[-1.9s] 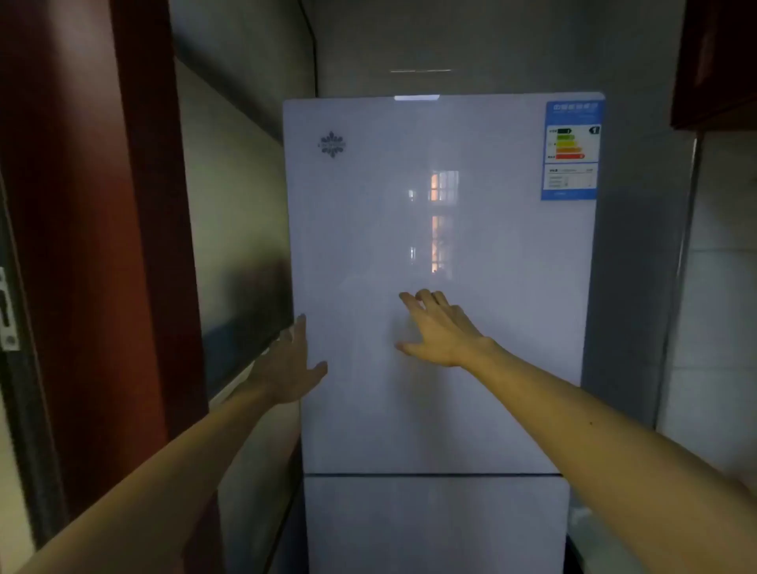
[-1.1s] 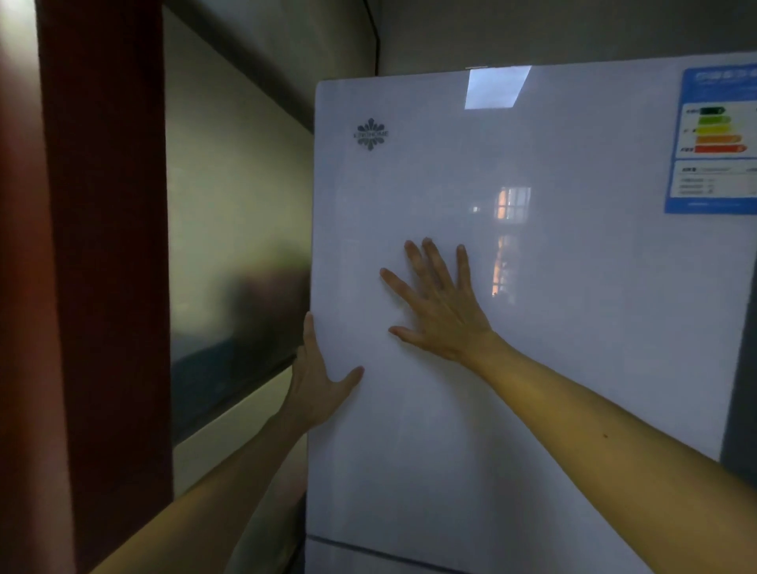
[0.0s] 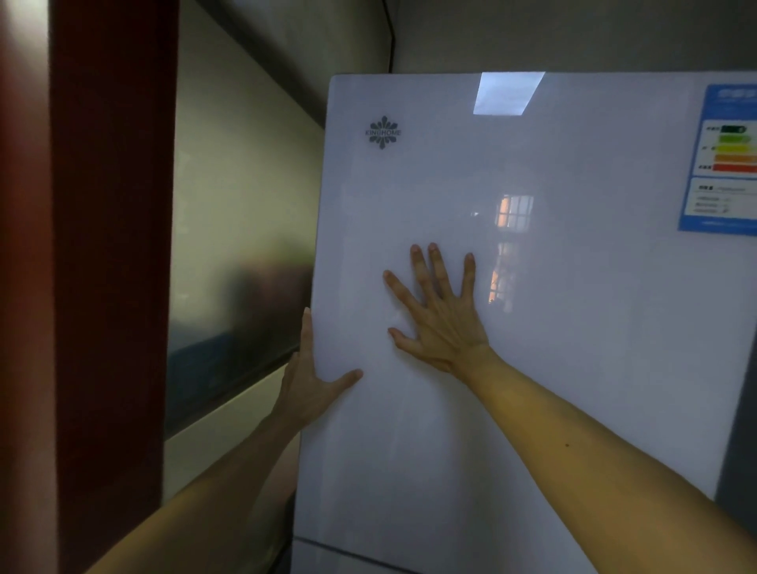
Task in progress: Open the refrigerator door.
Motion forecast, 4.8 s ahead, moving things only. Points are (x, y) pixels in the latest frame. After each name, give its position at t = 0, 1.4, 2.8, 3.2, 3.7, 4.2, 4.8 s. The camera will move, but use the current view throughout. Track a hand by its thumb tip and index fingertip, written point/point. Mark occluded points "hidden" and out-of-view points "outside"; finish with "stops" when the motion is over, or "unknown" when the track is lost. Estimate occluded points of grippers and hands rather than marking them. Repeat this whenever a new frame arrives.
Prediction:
white upper refrigerator door: (515, 337) (530, 388) hidden hidden hidden hidden hidden
left hand: (368, 370)/(306, 306) (334, 550)/(272, 373) unknown
right hand: (393, 326)/(394, 268) (254, 309)/(288, 153) unknown

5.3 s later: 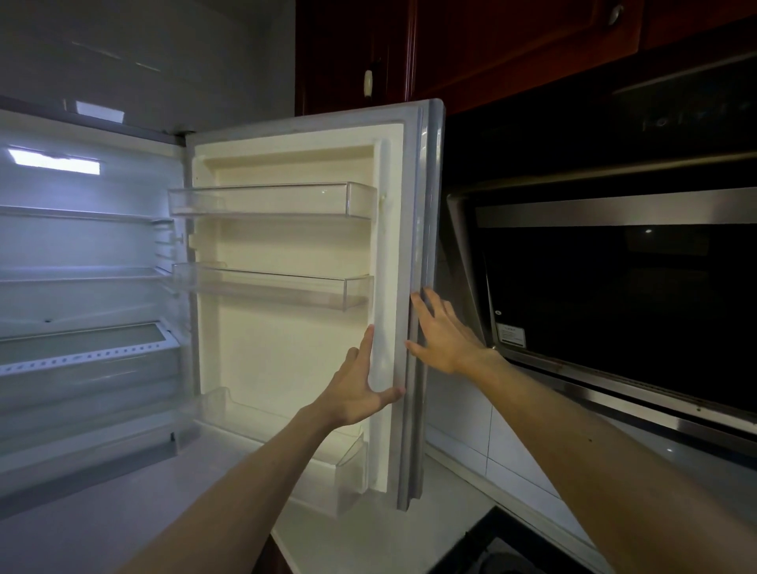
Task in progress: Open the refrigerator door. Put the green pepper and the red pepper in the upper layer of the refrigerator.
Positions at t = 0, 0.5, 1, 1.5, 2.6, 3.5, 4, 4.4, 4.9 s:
left hand: (414, 385)/(375, 322) (407, 387)/(375, 323) (412, 406)/(391, 354) (526, 456)/(498, 388) unknown
right hand: (405, 341)/(413, 288) (407, 341)/(412, 289) (436, 376)/(447, 331) (603, 431)/(618, 368) unknown

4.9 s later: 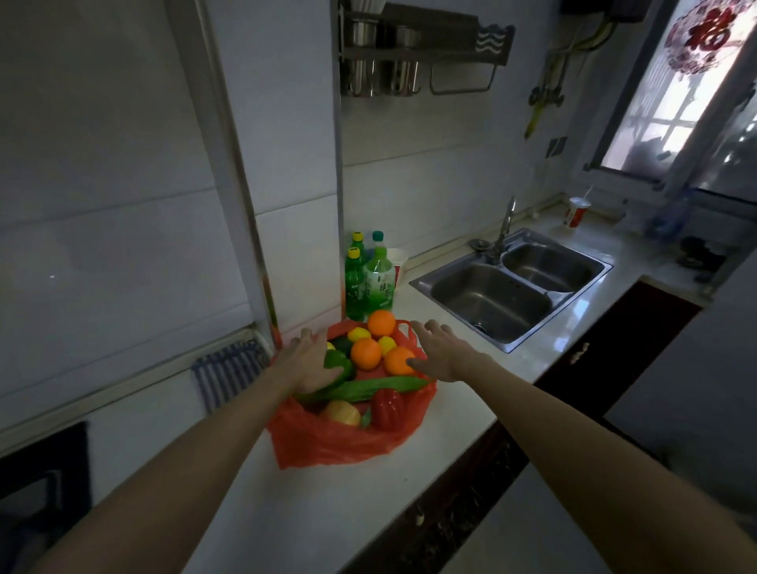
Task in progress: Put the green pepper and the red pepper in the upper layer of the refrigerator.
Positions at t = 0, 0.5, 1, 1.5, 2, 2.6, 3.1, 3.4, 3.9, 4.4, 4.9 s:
green bell pepper: (337, 366) (337, 366) (337, 366) (335, 370) (334, 366) (304, 332) (259, 323) (190, 340) outside hidden hidden
red bell pepper: (387, 408) (387, 408) (387, 408) (385, 407) (380, 401) (367, 347) (326, 310) (263, 293) (26, 356) hidden hidden
left hand: (345, 367)/(325, 325) (343, 377)/(320, 342) (343, 379)/(325, 343) (344, 381)/(332, 346) (335, 378)/(333, 341) (309, 349)/(301, 316) (278, 340)/(259, 298) (215, 359)/(182, 313) outside unknown
right hand: (407, 360)/(413, 319) (397, 388)/(399, 344) (391, 416)/(385, 375) (388, 419)/(382, 380) (379, 412)/(379, 379) (363, 360)/(364, 325) (324, 327)/(315, 285) (265, 315)/(251, 266) (33, 391)/outside unknown

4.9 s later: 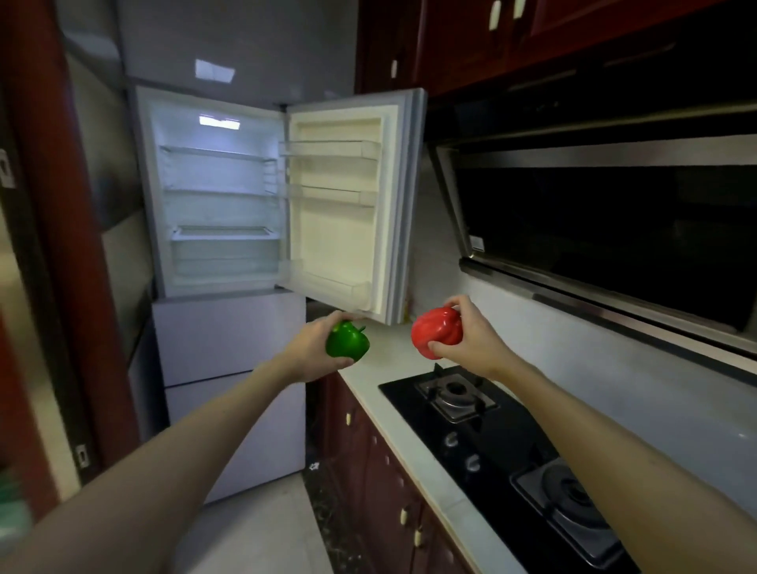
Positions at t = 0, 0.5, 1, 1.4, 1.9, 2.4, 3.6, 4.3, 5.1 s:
green bell pepper: (347, 342) (255, 323) (218, 293) (230, 274) (217, 260) (200, 243) (210, 208) (208, 185) (194, 139)
red bell pepper: (436, 333) (336, 304) (285, 271) (288, 259) (275, 248) (256, 236) (250, 204) (245, 177) (224, 146)
left hand: (353, 360)/(353, 317) (262, 338)/(259, 300) (229, 306)/(217, 274) (240, 286)/(228, 257) (227, 271)/(217, 243) (209, 253)/(201, 228) (219, 216)/(210, 194) (218, 193)/(204, 173) (204, 147)/(190, 128)
right hand: (427, 348)/(439, 306) (327, 317)/(340, 281) (279, 282)/(286, 251) (281, 268)/(288, 240) (270, 257)/(277, 232) (250, 243)/(256, 221) (246, 210)/(251, 191) (239, 182)/(248, 165) (215, 148)/(231, 136)

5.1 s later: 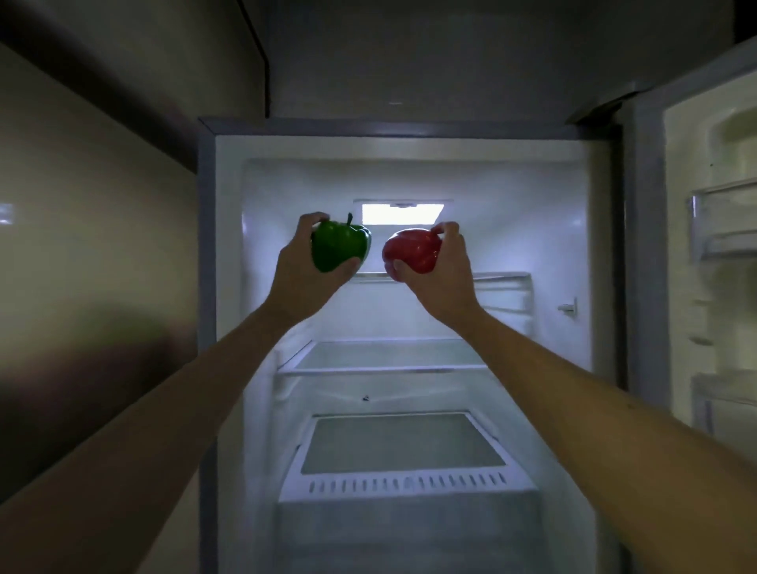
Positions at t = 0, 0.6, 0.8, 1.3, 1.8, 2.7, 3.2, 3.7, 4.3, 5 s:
red bell pepper: (412, 254) (405, 243) (400, 243) (394, 252) (393, 253) (401, 253) stops
left hand: (363, 264)/(332, 220) (362, 245)/(334, 210) (363, 243)/(334, 213) (353, 244)/(322, 226) (352, 246)/(320, 226) (348, 252)/(322, 217) (354, 270)/(326, 225) (343, 292)/(312, 240) (314, 358)/(277, 283) (145, 564)/(133, 350)
right hand: (391, 264)/(430, 229) (385, 251)/(421, 219) (384, 250)/(415, 220) (379, 255)/(412, 223) (382, 256)/(414, 225) (389, 250)/(419, 217) (399, 261)/(431, 214) (402, 289)/(433, 237) (405, 347)/(437, 270) (403, 485)/(463, 321)

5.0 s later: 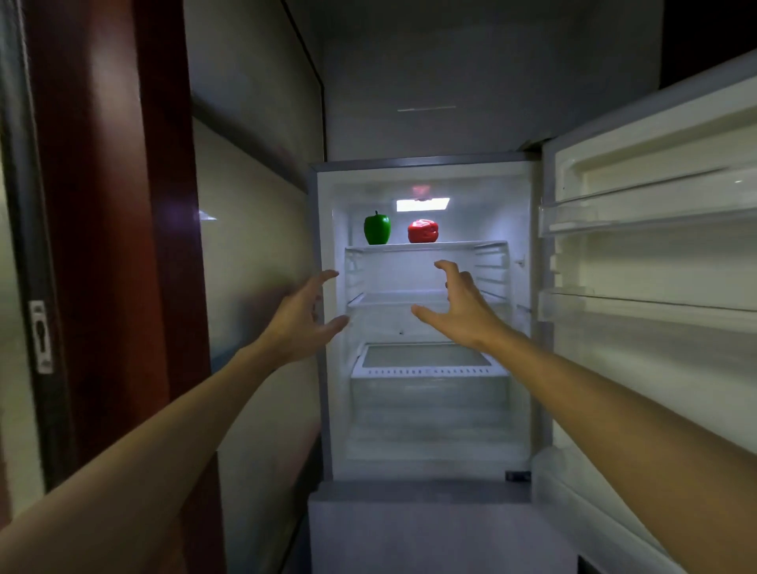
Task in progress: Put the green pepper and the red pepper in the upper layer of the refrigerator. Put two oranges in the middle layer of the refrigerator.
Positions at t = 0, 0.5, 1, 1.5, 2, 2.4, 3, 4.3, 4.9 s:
left hand: (349, 316)/(336, 269) (363, 354)/(355, 295) (551, 378)/(534, 312) outside unknown
right hand: (411, 306)/(433, 261) (447, 343)/(475, 284) (705, 400)/(741, 305) outside unknown

